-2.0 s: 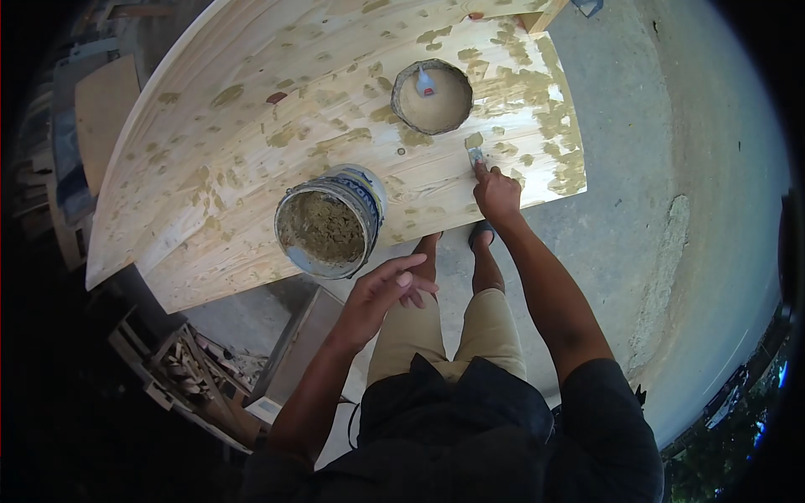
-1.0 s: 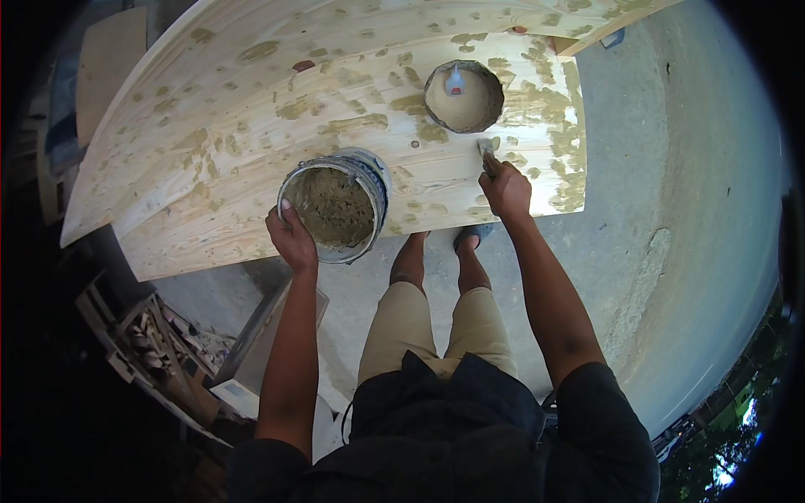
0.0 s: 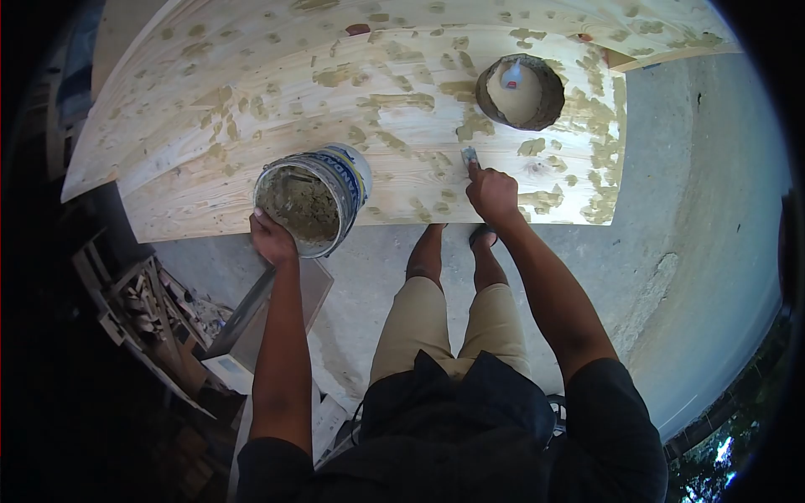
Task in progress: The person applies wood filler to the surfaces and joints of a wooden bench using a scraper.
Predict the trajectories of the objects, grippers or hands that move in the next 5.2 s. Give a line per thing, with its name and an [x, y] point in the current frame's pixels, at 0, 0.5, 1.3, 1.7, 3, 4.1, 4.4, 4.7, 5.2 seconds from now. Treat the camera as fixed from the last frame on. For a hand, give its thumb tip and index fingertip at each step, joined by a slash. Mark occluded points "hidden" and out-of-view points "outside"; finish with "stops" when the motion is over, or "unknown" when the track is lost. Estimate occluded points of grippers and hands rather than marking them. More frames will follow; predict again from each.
metal scraper with teal handle: [473, 163] [466, 147] [472, 175] [455, 202] [290, 226] [490, 194] [451, 187] [509, 180] [511, 181]
left hand: [256, 207]/[268, 211] [255, 207]/[266, 212] [256, 207]/[267, 213] [256, 207]/[267, 212] [239, 221]/[263, 217] [240, 217]/[258, 213] stops
right hand: [474, 174]/[475, 167] [467, 166]/[471, 162] [470, 192]/[470, 174] [457, 215]/[457, 196] [300, 224]/[307, 224] [501, 208]/[489, 191] [466, 200]/[456, 185] [525, 196]/[511, 179] [510, 202]/[511, 183]

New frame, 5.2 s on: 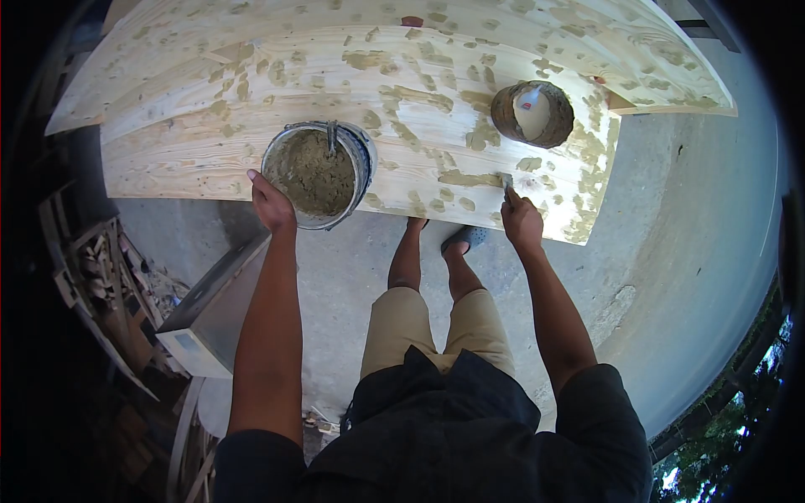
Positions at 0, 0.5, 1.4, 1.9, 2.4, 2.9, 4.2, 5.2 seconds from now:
metal scraper with teal handle: [509, 190] [485, 206] [428, 189] [531, 191] [542, 208] [536, 220] [546, 306] [732, 204]
left hand: [251, 170]/[261, 175] [251, 170]/[264, 171] [252, 167]/[264, 171] [252, 169]/[264, 172] [253, 168]/[259, 174] [254, 167]/[258, 174] [204, 153]/[213, 160] [733, 69]/[700, 49]
right hand: [507, 208]/[509, 192] [478, 215]/[481, 205] [436, 203]/[435, 196] [532, 201]/[528, 198] [538, 221]/[537, 213] [533, 229]/[531, 223] [547, 312]/[544, 302] [736, 206]/[731, 187]

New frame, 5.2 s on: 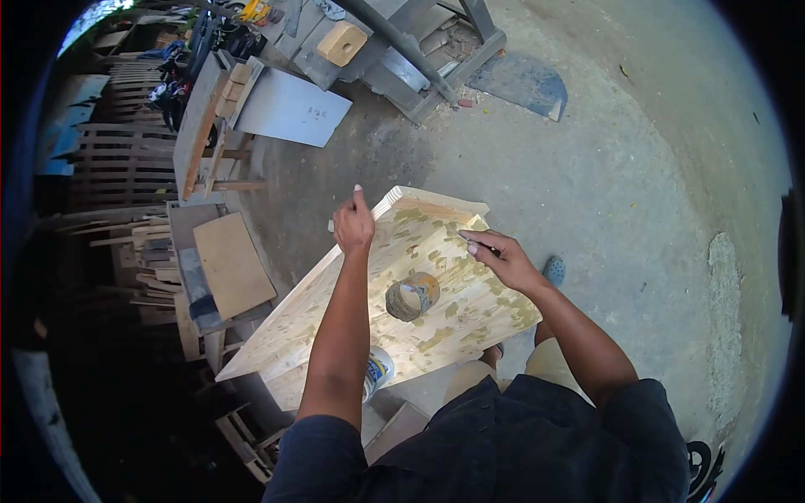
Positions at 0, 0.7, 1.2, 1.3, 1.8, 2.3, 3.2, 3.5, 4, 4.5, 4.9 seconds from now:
metal scraper with teal handle: [479, 244] [443, 192] [436, 196] [444, 197] [434, 191] [428, 187] [438, 206] [435, 208] [451, 220] [449, 227] [457, 200]
right hand: [472, 249]/[463, 235] [439, 199]/[427, 188] [443, 202]/[427, 193] [445, 204]/[432, 193] [445, 202]/[428, 188] [443, 195]/[423, 189] [435, 213]/[423, 195] [433, 213]/[421, 198] [440, 212]/[428, 198] [439, 218]/[441, 202] [459, 209]/[449, 194]

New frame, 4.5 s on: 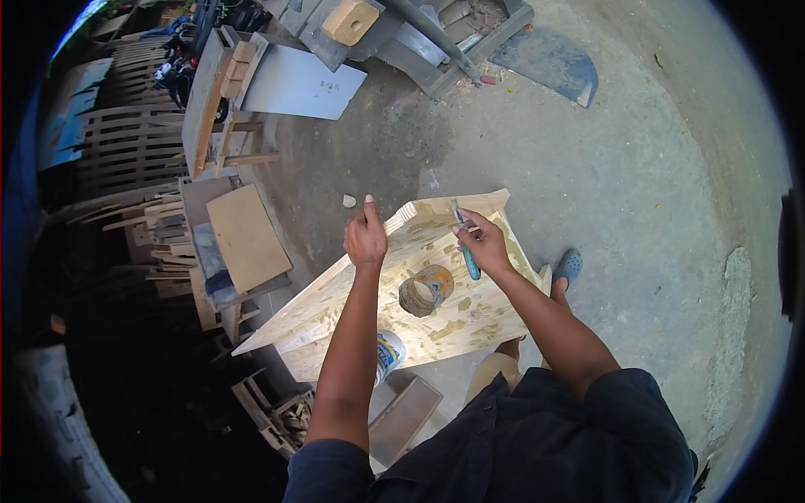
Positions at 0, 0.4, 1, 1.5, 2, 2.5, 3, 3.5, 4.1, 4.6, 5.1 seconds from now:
metal scraper with teal handle: [465, 241] [476, 213] [482, 240] [475, 229] [471, 206] [466, 201] [462, 210] [476, 233] [466, 230] [467, 231] [472, 242]
right hand: [456, 232]/[459, 212] [477, 224]/[468, 206] [469, 224]/[463, 205] [474, 236]/[464, 219] [486, 215]/[467, 207] [483, 210]/[464, 204] [478, 214]/[459, 207] [465, 230]/[457, 210] stops

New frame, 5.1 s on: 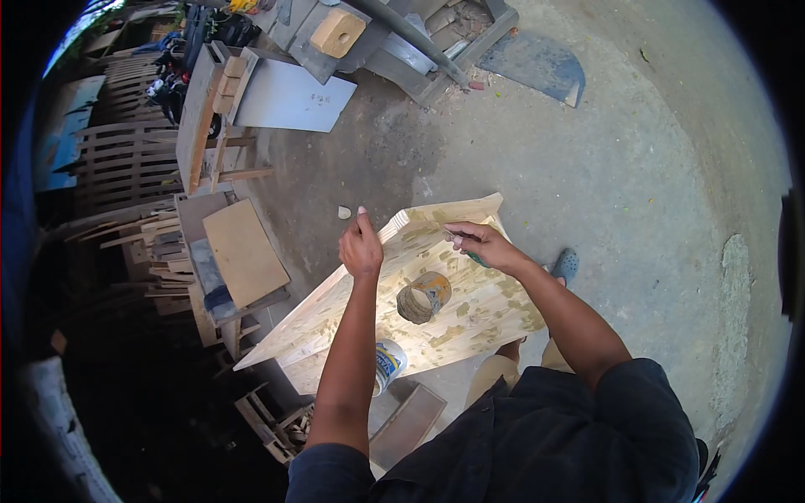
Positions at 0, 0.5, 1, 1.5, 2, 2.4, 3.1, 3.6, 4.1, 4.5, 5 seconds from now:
metal scraper with teal handle: [465, 246] [447, 251] [455, 214] [457, 212] [473, 244] [471, 246] [486, 219] [491, 234] [479, 231] stops
right hand: [456, 238]/[445, 221] [442, 243]/[446, 223] [472, 222]/[453, 217] [473, 220]/[455, 214] [463, 229]/[461, 216] [461, 234]/[460, 220] [483, 228]/[472, 221] [473, 226]/[467, 216] [474, 233]/[465, 220] [477, 231]/[468, 220] [469, 228]/[468, 213]

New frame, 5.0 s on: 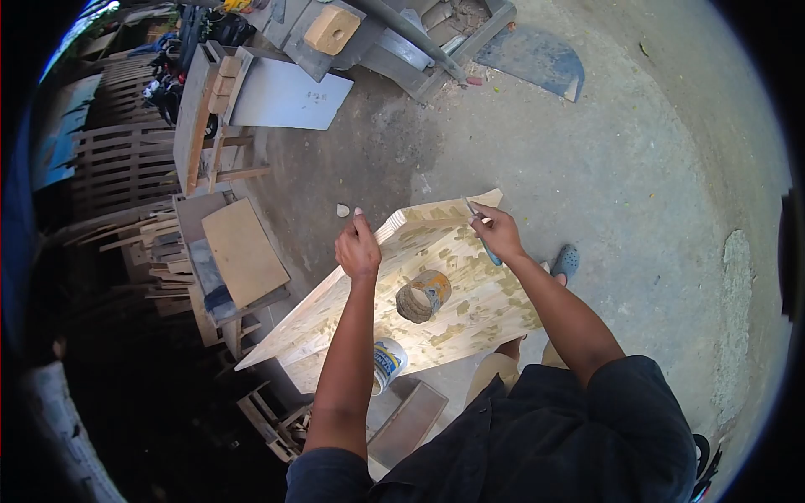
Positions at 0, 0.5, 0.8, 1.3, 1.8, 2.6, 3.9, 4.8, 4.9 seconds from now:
metal scraper with teal handle: [483, 228] [468, 254] [463, 213] [459, 205] [490, 240] [494, 240] [490, 233] [503, 227] [505, 230]
right hand: [468, 227]/[467, 211] [462, 248]/[461, 228] [477, 217]/[461, 209] [472, 211]/[454, 207] [481, 224]/[476, 214] [479, 231]/[474, 219] [481, 230]/[475, 217] [495, 232]/[488, 221] [497, 234]/[491, 223]

